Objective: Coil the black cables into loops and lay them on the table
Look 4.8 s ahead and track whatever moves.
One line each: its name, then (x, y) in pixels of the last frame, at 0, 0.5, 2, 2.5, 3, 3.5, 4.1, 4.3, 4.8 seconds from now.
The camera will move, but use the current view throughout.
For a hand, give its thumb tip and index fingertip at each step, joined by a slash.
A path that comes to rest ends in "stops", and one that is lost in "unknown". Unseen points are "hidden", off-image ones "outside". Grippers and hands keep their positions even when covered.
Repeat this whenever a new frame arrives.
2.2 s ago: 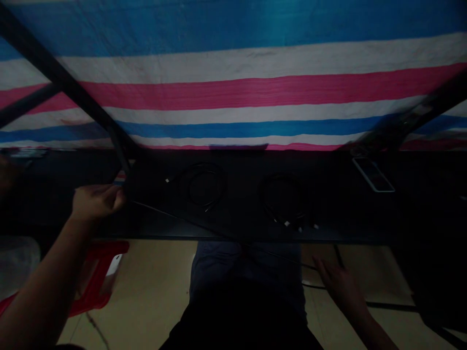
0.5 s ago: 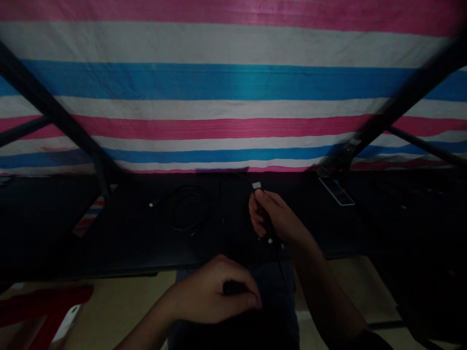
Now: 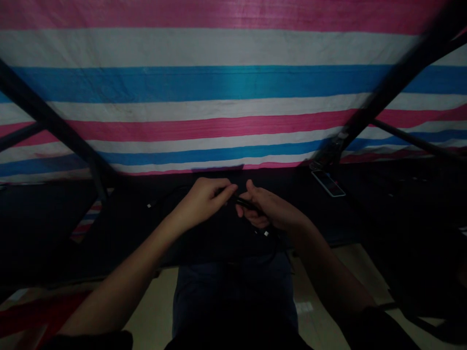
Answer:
black cable: (241, 202) (219, 205) (137, 202) (204, 196) (230, 205) (266, 212) (270, 205) (267, 204) (291, 205)
left hand: (238, 190)/(232, 202) (176, 178)/(174, 186) (50, 224)/(63, 248) (163, 209)/(163, 235) (208, 226)/(208, 237) (240, 202)/(238, 202) (239, 188)/(237, 188) (231, 186)/(229, 185) (231, 209)/(232, 220)
right hand: (243, 180)/(240, 214) (262, 204)/(262, 214) (272, 252)/(272, 269) (259, 223)/(234, 229) (267, 207)/(259, 211) (304, 203)/(298, 205) (314, 207)/(309, 213) (322, 208)/(318, 213) (388, 194)/(381, 197)

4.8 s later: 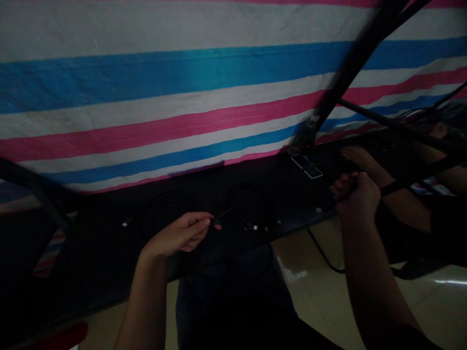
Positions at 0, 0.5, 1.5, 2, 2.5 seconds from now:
black cable: (274, 199) (255, 193) (223, 194) (227, 216) (235, 198)
left hand: (212, 218)/(217, 228) (181, 196)/(182, 211) (181, 211)/(196, 230) (198, 210)/(182, 197) (218, 173)/(215, 188)

